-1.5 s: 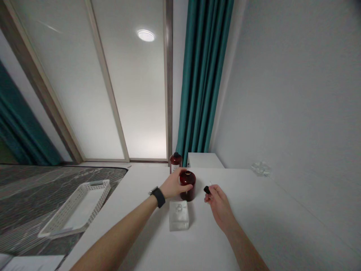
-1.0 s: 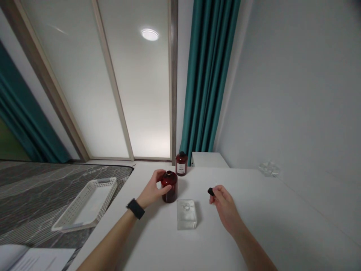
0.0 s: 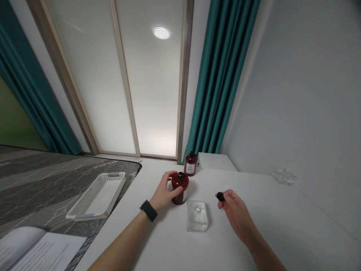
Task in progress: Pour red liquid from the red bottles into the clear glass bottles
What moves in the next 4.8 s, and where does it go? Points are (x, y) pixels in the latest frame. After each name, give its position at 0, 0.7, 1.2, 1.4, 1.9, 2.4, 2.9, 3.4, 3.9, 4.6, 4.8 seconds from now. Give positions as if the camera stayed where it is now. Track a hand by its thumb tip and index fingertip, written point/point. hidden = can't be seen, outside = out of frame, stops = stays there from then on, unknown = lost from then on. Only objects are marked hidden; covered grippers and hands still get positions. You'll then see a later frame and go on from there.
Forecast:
small black screw cap: (220, 196) (195, 181) (182, 176) (182, 177) (182, 177) (183, 177) stops
right hand: (224, 192)/(223, 200) (198, 182)/(195, 178) (185, 177)/(181, 178) (186, 178)/(182, 179) (187, 180)/(186, 180) (190, 177)/(186, 179) (191, 178)/(184, 173) (187, 178)/(183, 173) stops

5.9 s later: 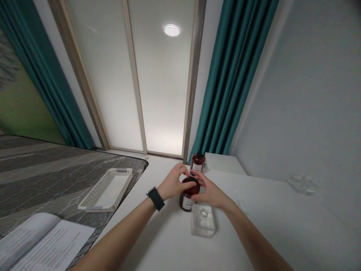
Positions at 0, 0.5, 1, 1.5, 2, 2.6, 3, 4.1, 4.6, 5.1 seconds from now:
red bottle with white label: (189, 196) (188, 195) (189, 195) (189, 195) (188, 195) (187, 194) (184, 191) (185, 185) stops
small black screw cap: (191, 181) (192, 180) (192, 180) (191, 178) (191, 179) (189, 179) (187, 178) (187, 172) stops
square clear glass bottle: (203, 221) (203, 221) (203, 221) (203, 221) (203, 221) (203, 221) (203, 221) (204, 220) (210, 218) (210, 218)
left hand: (194, 182)/(190, 180) (194, 182)/(191, 181) (193, 182)/(189, 180) (195, 181)/(186, 179) (195, 184)/(188, 181) (185, 201)/(186, 179) (185, 198)/(183, 177) (197, 233)/(202, 208) (204, 229)/(208, 208) (202, 226)/(207, 207)
right hand: (191, 199)/(190, 172) (191, 199)/(190, 170) (190, 198)/(189, 178) (189, 199)/(188, 179) (189, 199)/(188, 178) (189, 195)/(187, 176) (189, 191)/(187, 174) (217, 207)/(212, 202) (224, 206)/(217, 198) (240, 200)/(243, 197)

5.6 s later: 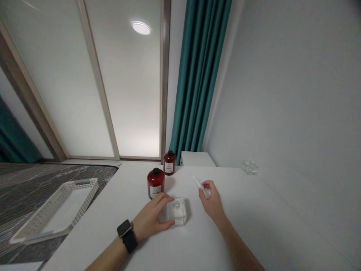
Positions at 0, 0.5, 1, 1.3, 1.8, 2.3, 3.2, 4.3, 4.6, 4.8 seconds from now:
white spray pump with tube: (203, 189) (199, 189) (183, 191) (178, 196) (176, 201) stops
right hand: (201, 189)/(202, 186) (200, 188)/(197, 188) (184, 194)/(177, 195) (180, 201)/(171, 187) (177, 207)/(177, 189) (177, 211)/(180, 187) (177, 213)/(180, 186) (175, 210)/(179, 187) stops

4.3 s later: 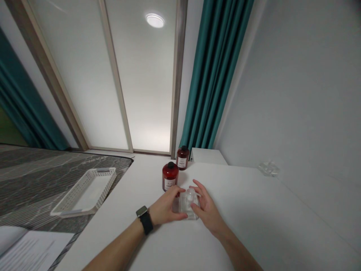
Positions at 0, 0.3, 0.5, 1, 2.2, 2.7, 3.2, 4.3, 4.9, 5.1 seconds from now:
square clear glass bottle: (189, 205) (189, 206) (189, 205) (190, 206) (190, 206) (190, 206) (189, 205) (199, 208) (203, 209) (203, 208)
white spray pump with tube: (191, 194) (192, 195) (191, 194) (192, 194) (192, 195) (192, 195) (192, 195) (201, 200) (205, 200) (205, 199)
left hand: (186, 218)/(186, 194) (186, 218)/(186, 194) (186, 219)/(186, 194) (185, 218)/(187, 193) (187, 219)/(187, 193) (187, 219)/(186, 194) (185, 215)/(186, 191) (189, 216)/(196, 200) (199, 198)/(200, 184) (211, 207)/(208, 196)
right hand: (190, 203)/(194, 182) (190, 202)/(193, 183) (191, 201)/(193, 183) (189, 202)/(190, 185) (190, 201)/(190, 186) (189, 201)/(190, 186) (190, 203)/(189, 187) (207, 207)/(202, 191) (203, 215)/(212, 189) (202, 215)/(214, 188)

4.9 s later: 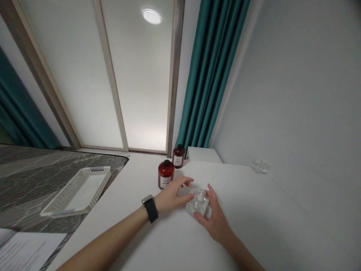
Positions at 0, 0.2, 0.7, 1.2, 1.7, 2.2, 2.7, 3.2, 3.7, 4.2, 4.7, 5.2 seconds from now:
square clear glass bottle: (198, 205) (198, 204) (199, 204) (199, 200) (202, 196) (207, 194) (216, 187) (227, 176) (239, 171) (248, 164) stops
white spray pump with tube: (200, 196) (200, 196) (200, 194) (200, 191) (203, 188) (210, 186) (218, 180) (230, 170) (241, 167) (250, 161) (251, 160) (253, 160)
left hand: (194, 195)/(195, 181) (205, 203)/(202, 193) (203, 203)/(202, 198) (199, 197)/(201, 180) (197, 204)/(199, 188) (200, 200)/(202, 182) (213, 196)/(212, 182) (225, 185)/(223, 173) (238, 178)/(234, 166) (246, 170)/(243, 160) (250, 169)/(245, 160) (255, 160)/(252, 160)
right hand: (197, 211)/(207, 186) (197, 211)/(209, 185) (197, 211)/(207, 184) (199, 211)/(208, 184) (205, 205)/(212, 185) (218, 196)/(217, 188) (226, 189)/(222, 186) (238, 177)/(234, 176) (263, 177)/(259, 175) stops

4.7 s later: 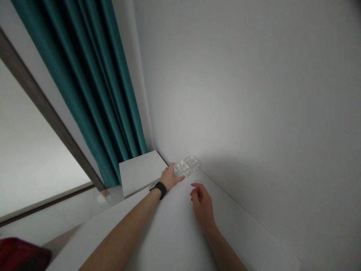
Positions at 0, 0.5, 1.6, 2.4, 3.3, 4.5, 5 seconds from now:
square clear glass bottle: (182, 169) (182, 171) (178, 172) (181, 169) (182, 170) (182, 177) (182, 177)
white spray pump with tube: (182, 163) (183, 163) (179, 165) (182, 164) (183, 164) (181, 171) (181, 171)
left hand: (184, 177)/(177, 166) (184, 164)/(184, 162) (179, 177)/(179, 169) (181, 175)/(180, 168) (183, 176)/(180, 166) (128, 237)/(125, 233) outside
right hand: (193, 190)/(191, 186) (193, 190)/(190, 187) (193, 192)/(189, 188) (191, 192)/(187, 189) (197, 188)/(196, 182) (169, 218)/(168, 208) outside

